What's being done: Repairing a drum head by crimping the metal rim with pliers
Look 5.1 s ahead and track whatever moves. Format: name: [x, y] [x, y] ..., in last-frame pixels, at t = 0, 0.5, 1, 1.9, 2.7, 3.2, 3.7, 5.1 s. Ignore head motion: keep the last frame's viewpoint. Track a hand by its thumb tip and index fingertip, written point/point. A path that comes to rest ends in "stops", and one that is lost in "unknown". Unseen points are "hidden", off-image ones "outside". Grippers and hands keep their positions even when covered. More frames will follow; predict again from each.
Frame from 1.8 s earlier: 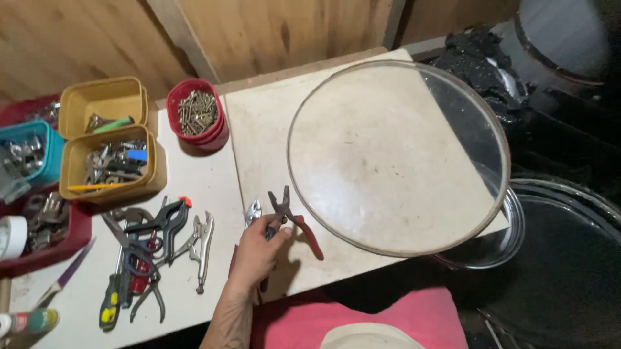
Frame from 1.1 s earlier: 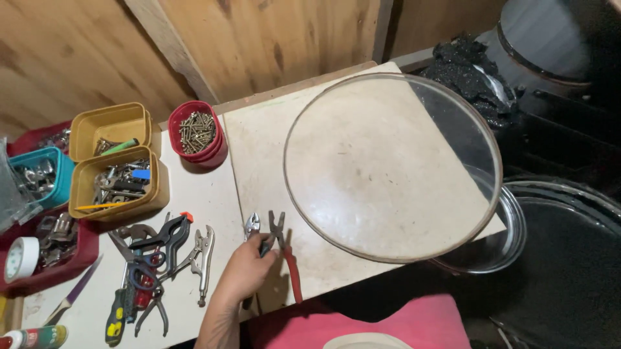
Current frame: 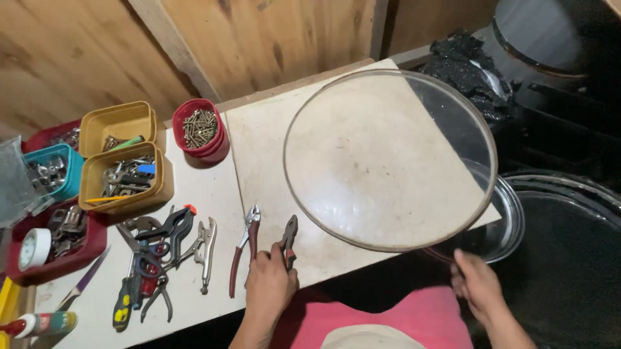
pliers with black and red handles: [286, 250] [298, 282] [314, 282] [348, 292] [344, 292] [347, 292] [338, 288] [335, 289]
left hand: [290, 270]/[278, 244] [303, 301]/[307, 286] [310, 313]/[325, 291] [344, 327]/[355, 293] [342, 321]/[351, 309] [348, 317]/[352, 308] [332, 317]/[346, 298] [337, 306]/[337, 300]
right hand: [456, 255]/[461, 270] [445, 229]/[445, 236] [423, 242]/[430, 245] [392, 239]/[406, 233] [385, 241]/[401, 234] [371, 248]/[372, 251] [370, 242]/[366, 245] [371, 255]/[363, 258]

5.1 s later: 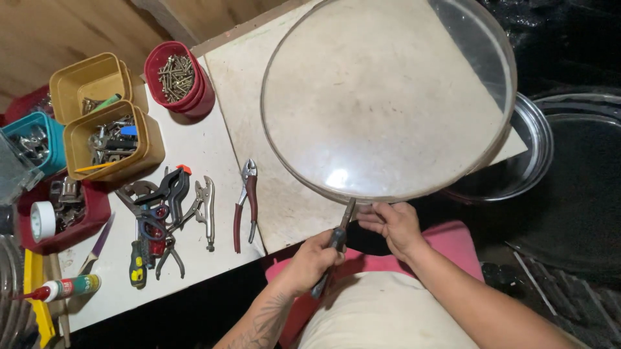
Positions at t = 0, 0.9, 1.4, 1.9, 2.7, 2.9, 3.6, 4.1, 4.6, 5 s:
pliers with black and red handles: [337, 242] [342, 230] [349, 229] [355, 231] [361, 242] [358, 237] [355, 235] [347, 236] [342, 233] [342, 234]
slip-joint pliers with maroon handles: [246, 199] [246, 199] [248, 198] [298, 221] [316, 220] [312, 218] [312, 217] [312, 219] [315, 221] [317, 221]
left hand: [339, 259]/[339, 253] [340, 242]/[338, 242] [269, 215]/[243, 206] [305, 235]/[306, 244] [320, 242]/[331, 227] [312, 245]/[320, 243] [311, 243]/[320, 242] [312, 241]/[326, 225] [315, 242]/[330, 221] [318, 242]/[330, 228]
right hand: [375, 204]/[367, 207] [326, 281]/[302, 278] [326, 278]/[326, 277] [326, 293]/[326, 294] [321, 313]/[342, 310] [314, 309]/[341, 309] [314, 311]/[322, 311] [305, 313]/[316, 313] [297, 310]/[311, 311] [296, 309]/[311, 311]

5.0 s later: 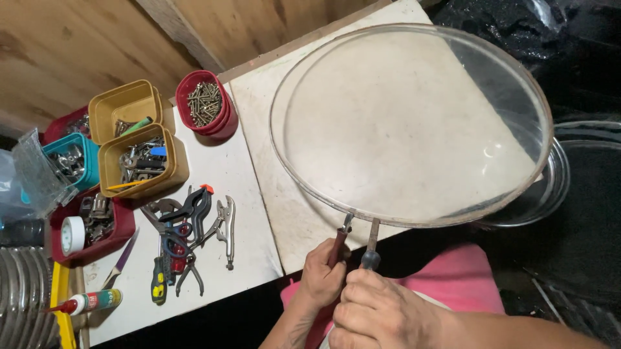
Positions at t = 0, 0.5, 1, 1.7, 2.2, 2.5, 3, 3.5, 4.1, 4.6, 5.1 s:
clear drum head with metal rim: [411, 125] [414, 124] [415, 122] [415, 124] [420, 122] [423, 122] [417, 128] [420, 126] [424, 121] [419, 118] [420, 116]
pliers with black and red handles: [370, 260] [367, 258] [366, 254] [365, 255] [369, 256] [374, 256] [382, 266] [381, 262] [374, 251] [370, 246] [366, 244]
slip-joint pliers with maroon handles: [339, 243] [341, 244] [344, 242] [351, 246] [338, 245] [326, 239] [324, 241] [323, 239] [331, 241] [342, 242] [345, 242]
left hand: [338, 264]/[349, 250] [338, 265]/[351, 253] [351, 263]/[342, 273] [352, 270]/[347, 279] [331, 276]/[337, 277] [322, 266]/[323, 269] [321, 262]/[335, 249] [316, 264]/[324, 265] [324, 271]/[328, 272] [342, 268]/[336, 272] [345, 267]/[340, 271]
right hand: [329, 333]/[340, 334] [328, 332]/[331, 331] [331, 320]/[335, 325] [334, 317]/[336, 319] [343, 312]/[343, 317] [342, 312]/[348, 318] [350, 340]/[354, 341] [352, 335]/[349, 337] [342, 307]/[346, 309] [340, 299]/[335, 299] [339, 293]/[337, 294]

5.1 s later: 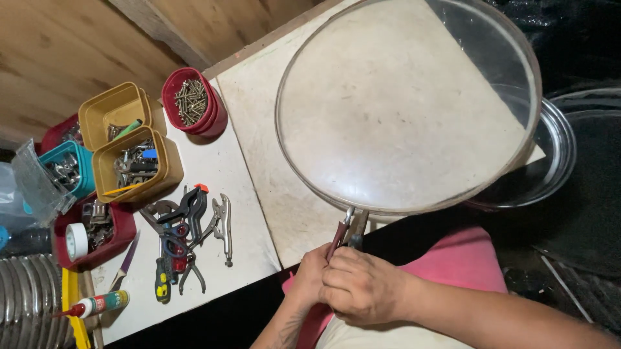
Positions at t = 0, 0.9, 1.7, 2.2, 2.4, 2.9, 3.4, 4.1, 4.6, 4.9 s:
clear drum head with metal rim: [408, 102] [398, 111] [393, 109] [385, 106] [385, 106] [390, 104] [390, 103] [391, 107] [389, 110] [387, 112]
pliers with black and red handles: [355, 240] [327, 244] [328, 243] [347, 270] [355, 272] [362, 264] [358, 260] [353, 259] [356, 257] [361, 260]
slip-joint pliers with maroon handles: [340, 236] [274, 213] stops
left hand: [341, 260]/[337, 264] [317, 234]/[339, 245] [333, 266]/[337, 256] [355, 297]/[362, 283] [367, 296]/[362, 289] [362, 297]/[374, 277] [361, 290]/[371, 268] [356, 282]/[365, 275] [359, 278]/[362, 277] [365, 282]/[371, 276]
right hand: [327, 291]/[327, 293] [321, 311]/[310, 315] [430, 211]/[435, 210] [397, 199]/[400, 199] [393, 197]/[393, 198] [390, 198]/[395, 201] [391, 197]/[397, 195] [388, 204]/[393, 202] [389, 207]/[392, 214] [382, 209]/[386, 210]

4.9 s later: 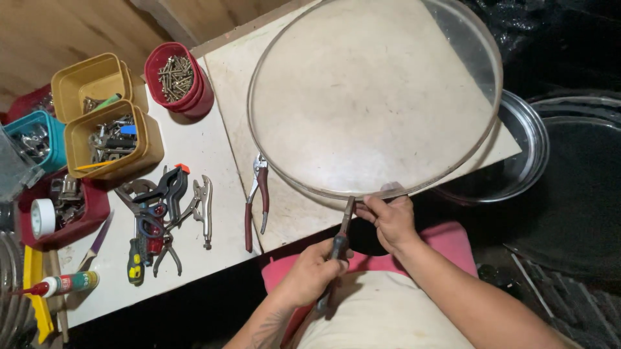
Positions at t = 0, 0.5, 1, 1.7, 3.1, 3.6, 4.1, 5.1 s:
clear drum head with metal rim: [375, 95] [379, 92] [379, 92] [379, 94] [348, 88] [337, 84] [338, 82] [358, 83]
pliers with black and red handles: [341, 242] [338, 242] [337, 242] [339, 243] [343, 233] [342, 232] [344, 231] [351, 234]
slip-joint pliers with maroon handles: [257, 196] [257, 196] [257, 196] [257, 196] [260, 190] [246, 194] [238, 194] [249, 186]
left hand: [343, 263]/[349, 258] [339, 271]/[351, 256] [337, 269]/[352, 255] [338, 266]/[350, 258] [273, 209]/[244, 197] [231, 209]/[226, 200] [208, 194]/[217, 194] [227, 176]/[239, 176]
right hand: [364, 194]/[368, 196] [365, 194]/[367, 198] [364, 194]/[365, 197] [363, 195]/[365, 197] [322, 295]/[327, 300] [324, 296]/[324, 296] [319, 297]/[331, 299] [325, 288]/[334, 292]

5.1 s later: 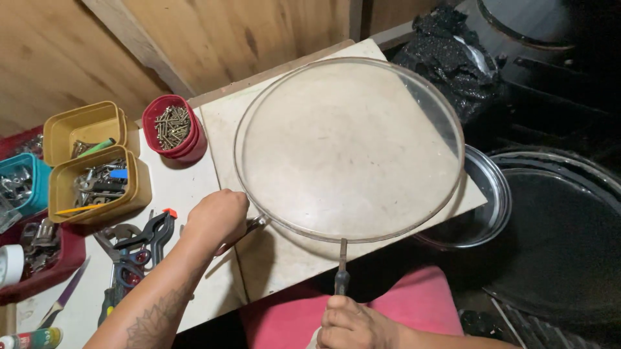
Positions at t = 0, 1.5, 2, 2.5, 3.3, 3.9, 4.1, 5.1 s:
clear drum head with metal rim: [349, 149] [286, 144] [289, 144] [303, 140] [312, 133] stops
pliers with black and red handles: [342, 280] [291, 248] [305, 250] [316, 251] [316, 246] stops
slip-joint pliers with maroon handles: [242, 233] [260, 258] [272, 242] [271, 240] [278, 240] [283, 239] stops
left hand: [221, 223]/[232, 222] [277, 279]/[279, 277] [282, 269]/[290, 244] [271, 268]/[285, 258] [275, 271]/[285, 266] [281, 270]/[295, 248] [279, 270]/[285, 269] [285, 272]/[293, 267]
right hand: [319, 338]/[326, 341] [270, 315]/[289, 312] [286, 321]/[308, 318] [294, 317]/[319, 318] [295, 315]/[313, 314] [295, 312]/[314, 314] [292, 311]/[311, 312] [289, 316]/[309, 315]

